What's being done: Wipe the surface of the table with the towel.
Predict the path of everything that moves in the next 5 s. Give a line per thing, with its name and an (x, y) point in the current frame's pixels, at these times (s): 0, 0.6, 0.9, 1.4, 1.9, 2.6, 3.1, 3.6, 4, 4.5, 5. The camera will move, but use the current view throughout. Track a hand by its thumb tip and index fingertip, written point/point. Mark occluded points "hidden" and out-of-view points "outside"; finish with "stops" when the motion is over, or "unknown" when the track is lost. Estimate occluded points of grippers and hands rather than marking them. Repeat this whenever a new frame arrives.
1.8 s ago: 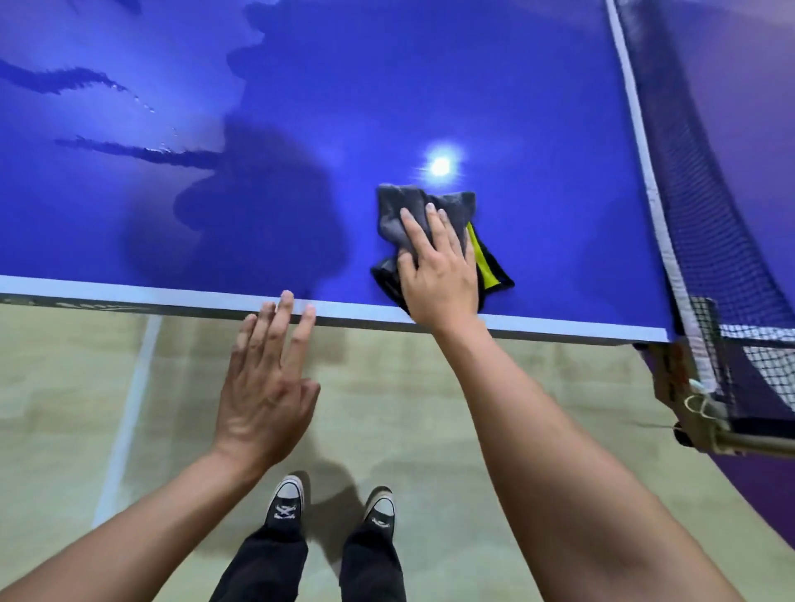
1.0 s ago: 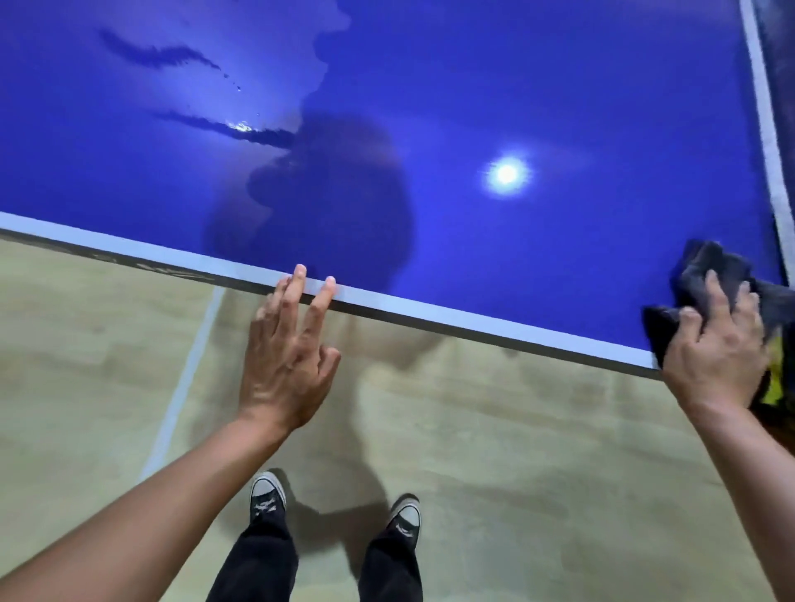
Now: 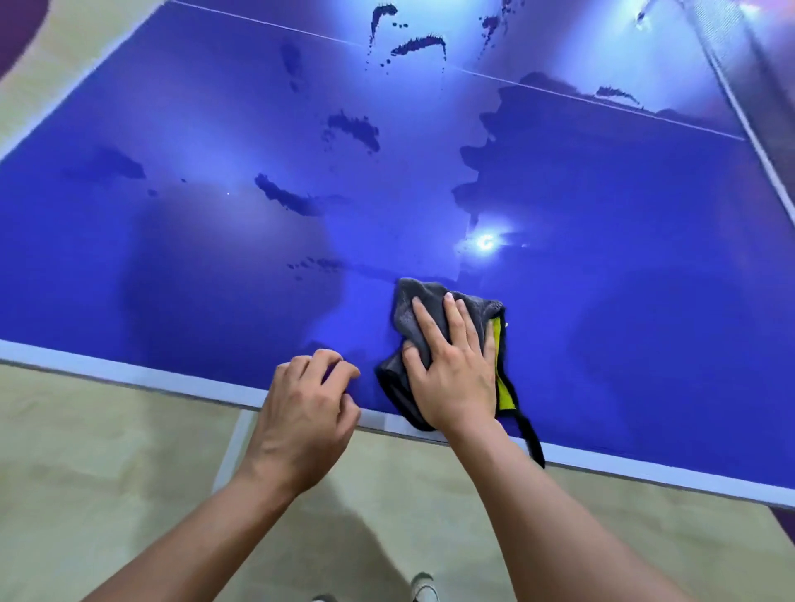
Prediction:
gray and yellow towel: (448, 354) (473, 185) (488, 127) (494, 101) (461, 158) (432, 296) (390, 389) (383, 287) (402, 186) (426, 102) (430, 73)
left hand: (343, 394)/(349, 385) (402, 204)/(403, 200) (399, 163)/(401, 146) (399, 164)/(404, 143) (394, 158)/(403, 143) (270, 327)/(284, 287) (250, 370)/(260, 326) (276, 235)/(286, 228) (293, 133)/(301, 118) (292, 115)/(296, 104) (289, 120)/(294, 104)
right hand: (411, 342)/(422, 299) (446, 169)/(460, 147) (463, 113)/(476, 97) (472, 88)/(481, 75) (437, 148)/(448, 126) (404, 286)/(420, 251) (352, 388)/(373, 342) (353, 275)/(366, 240) (377, 174)/(388, 145) (404, 91)/(412, 74) (406, 67)/(412, 52)

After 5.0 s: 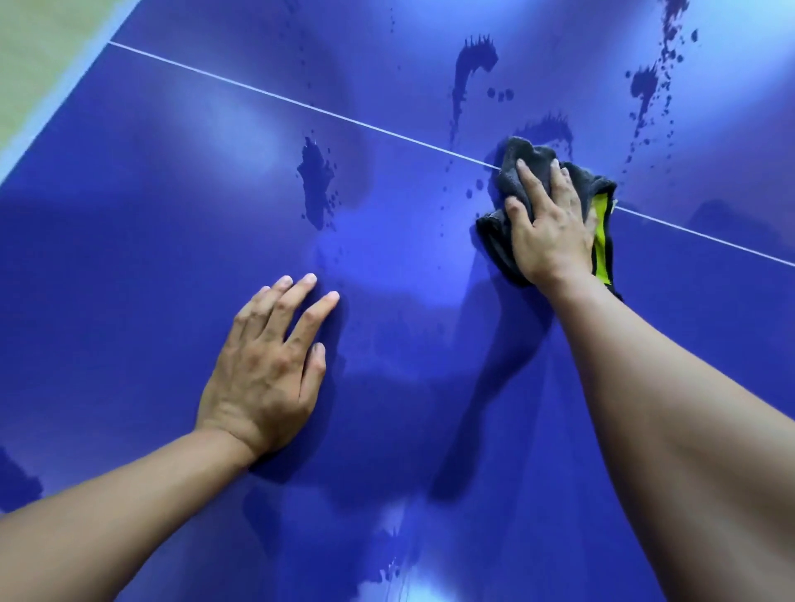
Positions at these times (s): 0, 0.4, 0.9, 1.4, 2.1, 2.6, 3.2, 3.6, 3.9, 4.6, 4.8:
gray and yellow towel: (550, 213) (442, 330) (333, 590) outside (259, 577) (401, 250) (346, 189) (362, 192) (444, 221) (291, 246) (224, 359)
left hand: (313, 343)/(323, 295) (319, 344)/(324, 299) (254, 428)/(270, 380) outside (98, 503)/(120, 448) (179, 266)/(188, 220) (179, 266)/(189, 219) (178, 262)/(190, 217) (158, 265)/(165, 221) (19, 282)/(34, 235) (18, 283)/(28, 235)
right hand: (513, 201)/(523, 166) (402, 318)/(408, 269) (283, 580)/(294, 502) outside (203, 552)/(224, 482) (365, 228)/(382, 188) (305, 174)/(320, 130) (322, 179)/(337, 142) (409, 202)/(427, 164) (253, 230)/(274, 186) (182, 341)/(207, 287)

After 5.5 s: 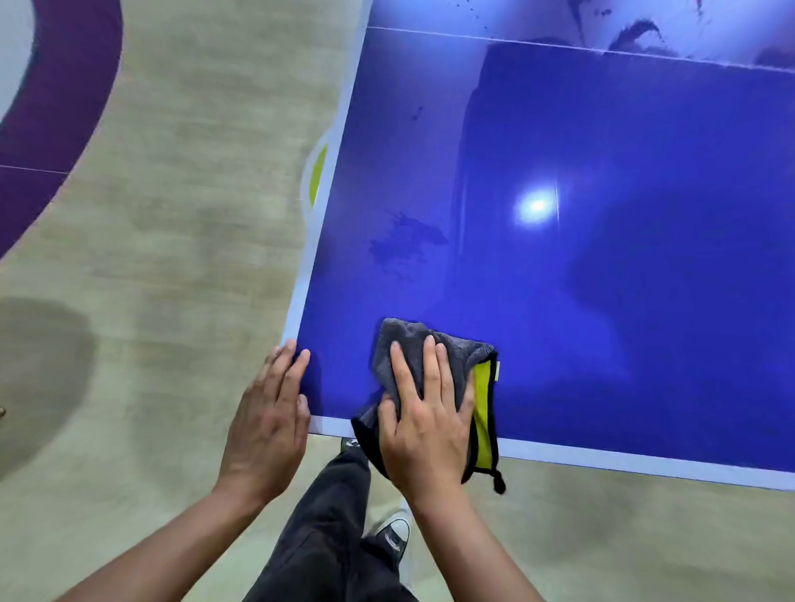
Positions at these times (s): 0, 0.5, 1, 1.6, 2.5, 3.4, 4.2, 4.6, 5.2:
gray and yellow towel: (432, 397) (430, 231) (318, 364) (334, 272) (380, 53) (432, 102) (535, 112) (537, 145) outside
left hand: (298, 397)/(301, 355) (300, 406)/(301, 362) (217, 402)/(241, 365) (239, 318)/(258, 293) (348, 157)/(350, 140) (346, 160)/(347, 142) (353, 147)/(350, 139) (465, 172)/(464, 161) (621, 202)/(606, 188)
right hand: (389, 399)/(400, 348) (399, 223)/(406, 190) (281, 362)/(286, 318) (296, 264)/(301, 230) (352, 45)/(355, 24) (407, 101)/(410, 75) (511, 107)/(523, 81) (513, 137)/(520, 108) (775, 97)/(785, 80)

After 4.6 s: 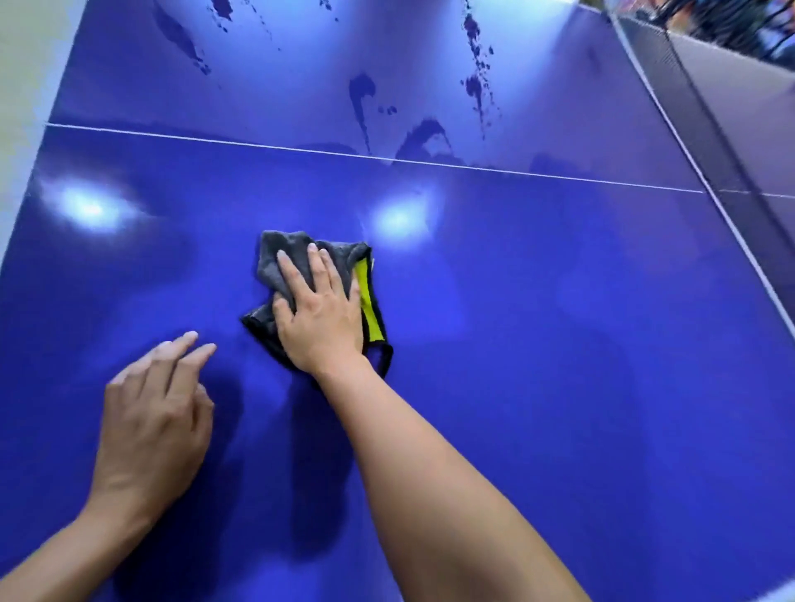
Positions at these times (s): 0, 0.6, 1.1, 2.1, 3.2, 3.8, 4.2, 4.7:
gray and yellow towel: (316, 299) (567, 221) (363, 222) (388, 299) (492, 384) (613, 462) (506, 556) outside
left hand: (194, 388)/(203, 353) (417, 371)/(403, 343) (411, 373)/(404, 342) (412, 473)/(391, 439) (414, 557)/(406, 508) outside outside outside
right hand: (280, 295)/(286, 253) (547, 209)/(553, 190) (340, 231)/(327, 196) (360, 313)/(352, 272) (464, 389)/(468, 347) (595, 466)/(590, 422) (482, 580)/(479, 512) outside/(658, 552)

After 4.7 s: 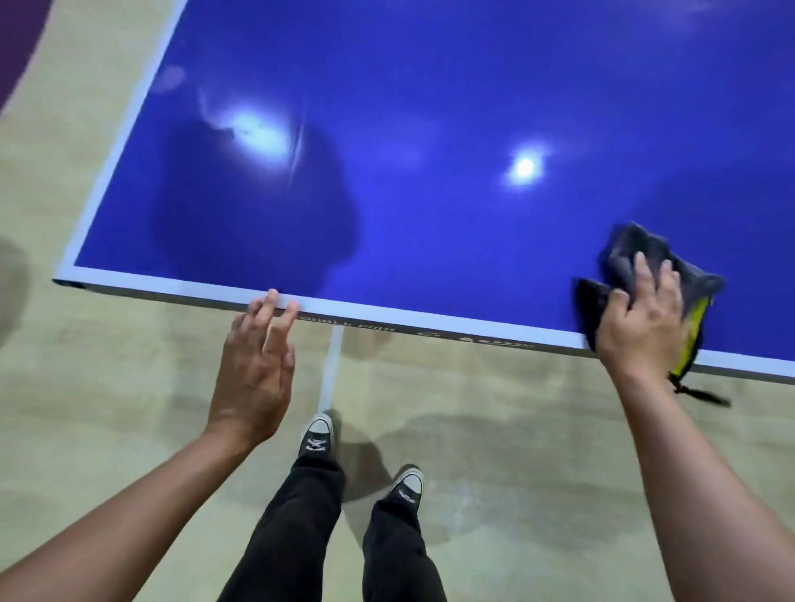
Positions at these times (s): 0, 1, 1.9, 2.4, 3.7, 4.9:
gray and yellow towel: (650, 300) (195, 210) (235, 155) (364, 131) (210, 37) (355, 5)
left hand: (285, 344)/(290, 305) (59, 301)/(72, 258) (72, 245)/(95, 213) (92, 192)/(112, 166) (157, 122)/(173, 109) (207, 64)/(206, 61)
right hand: (621, 292)/(642, 261) (170, 215)/(178, 174) (208, 157)/(220, 118) (336, 118)/(367, 93) (181, 36)/(184, 5) (332, 1)/outside

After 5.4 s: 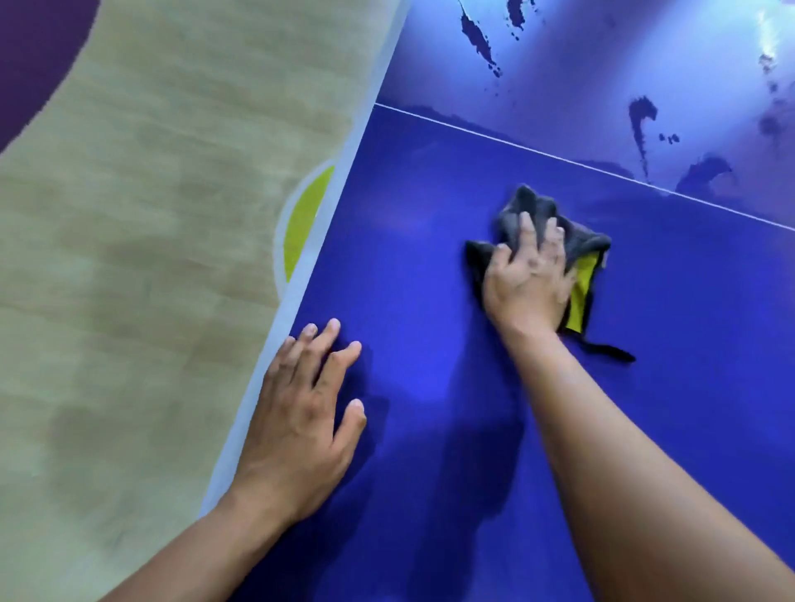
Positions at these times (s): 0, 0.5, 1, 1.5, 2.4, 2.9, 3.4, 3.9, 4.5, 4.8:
gray and yellow towel: (540, 261) (526, 279) (704, 302) (385, 167) (494, 244) (717, 444) (329, 319) (258, 491) outside outside
left hand: (354, 399)/(355, 348) (347, 403)/(351, 351) (376, 343)/(370, 305) (374, 345)/(377, 304) (354, 371)/(354, 319) (293, 500)/(293, 419) outside/(164, 533) outside/(151, 582) outside outside
right hand: (506, 248)/(533, 218) (496, 272)/(512, 232) (676, 270)/(707, 263) (351, 164)/(354, 130) (459, 240)/(483, 200) (686, 418)/(710, 390) (289, 321)/(304, 269) (211, 515)/(216, 442) outside/(540, 578) outside

